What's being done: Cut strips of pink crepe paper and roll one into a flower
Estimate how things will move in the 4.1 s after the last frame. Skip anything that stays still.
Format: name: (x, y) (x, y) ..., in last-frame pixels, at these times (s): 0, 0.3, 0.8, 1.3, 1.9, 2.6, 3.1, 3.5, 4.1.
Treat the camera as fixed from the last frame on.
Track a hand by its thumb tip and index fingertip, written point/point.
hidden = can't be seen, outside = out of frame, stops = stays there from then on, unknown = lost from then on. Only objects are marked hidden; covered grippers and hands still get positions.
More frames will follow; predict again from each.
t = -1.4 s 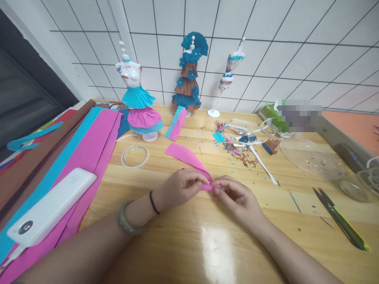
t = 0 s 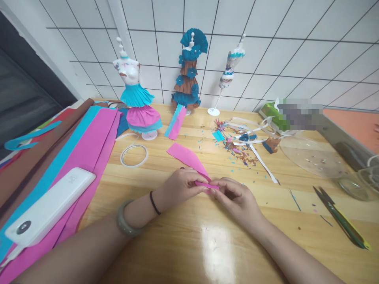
left hand: (208, 188)/(211, 186) (208, 188)/(211, 187) (206, 186)/(208, 188) (207, 186)/(209, 184) (200, 183)/(208, 181) (205, 183)/(207, 183) (208, 190)/(211, 182) (208, 188)/(210, 189) (206, 183)/(210, 184)

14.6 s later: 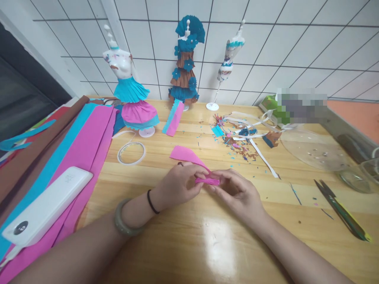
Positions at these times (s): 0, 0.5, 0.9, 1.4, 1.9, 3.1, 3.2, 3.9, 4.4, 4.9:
left hand: (201, 183)/(208, 176) (207, 187)/(210, 184) (208, 184)/(211, 184) (203, 180)/(209, 177) (201, 178)/(208, 179) (207, 180)/(207, 178) (207, 181)/(208, 178) (207, 184)/(210, 185) (205, 182)/(210, 180) (204, 181)/(207, 178)
right hand: (213, 187)/(211, 176) (215, 188)/(209, 179) (216, 186)/(211, 178) (215, 186)/(211, 179) (217, 183)/(211, 182) (213, 185)/(207, 180) (213, 185)/(207, 181) (212, 187)/(208, 184) (215, 185)/(210, 182) (215, 185)/(210, 180)

